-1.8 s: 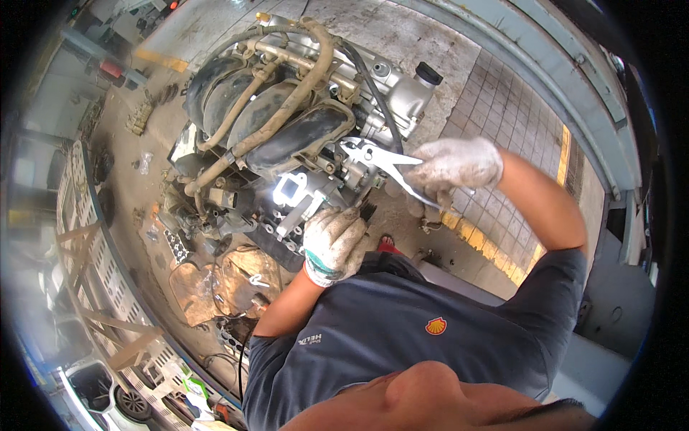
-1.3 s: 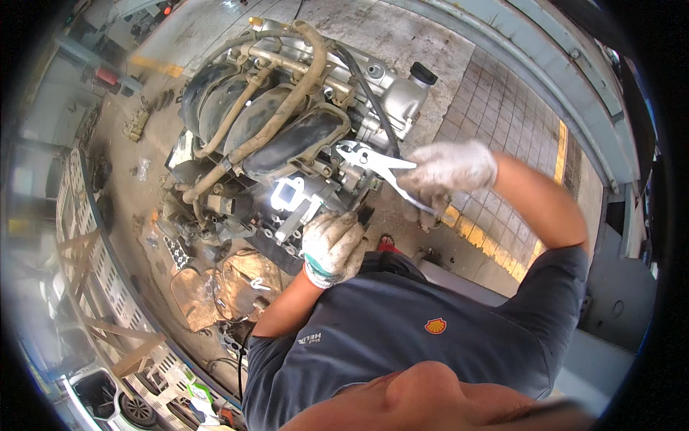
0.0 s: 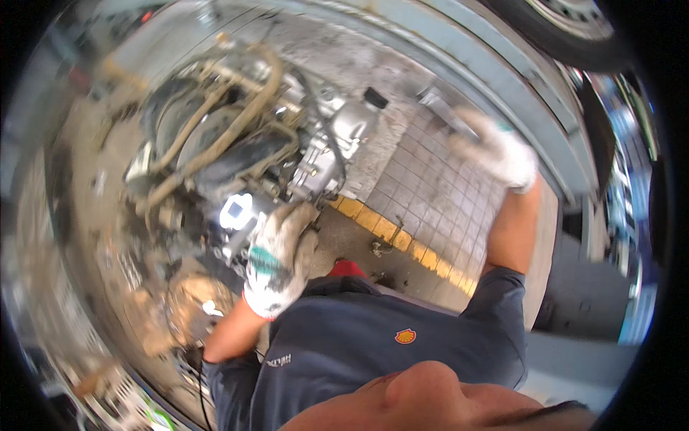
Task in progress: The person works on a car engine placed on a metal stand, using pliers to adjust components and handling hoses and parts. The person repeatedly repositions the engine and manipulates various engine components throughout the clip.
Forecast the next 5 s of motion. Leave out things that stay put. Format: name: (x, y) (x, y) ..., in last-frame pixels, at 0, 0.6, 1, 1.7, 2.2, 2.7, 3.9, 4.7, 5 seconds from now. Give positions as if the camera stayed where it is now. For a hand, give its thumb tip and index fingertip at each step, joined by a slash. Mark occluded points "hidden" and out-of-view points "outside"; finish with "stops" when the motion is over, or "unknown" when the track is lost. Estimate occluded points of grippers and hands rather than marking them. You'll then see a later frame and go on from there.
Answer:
car engine with black intake manifold and hoses: (245, 159) (245, 159) (245, 159) (233, 175) (224, 173) (219, 173) (216, 169) (220, 167) (219, 174)
left hand: (311, 238)/(311, 210) (448, 298)/(450, 288) (426, 306)/(427, 292) (162, 265)/(138, 243) (173, 248)/(148, 210) (178, 250)/(151, 215) (175, 248)/(153, 214) (184, 247)/(158, 214) (187, 249)/(159, 216)
right hand: (453, 144)/(447, 116) (516, 19)/(515, 10) (447, 86)/(444, 71) (328, 171)/(323, 156) (335, 173)/(325, 157) (342, 181)/(330, 161) (344, 177)/(332, 162) (340, 175)/(331, 160) (347, 176)/(338, 159)

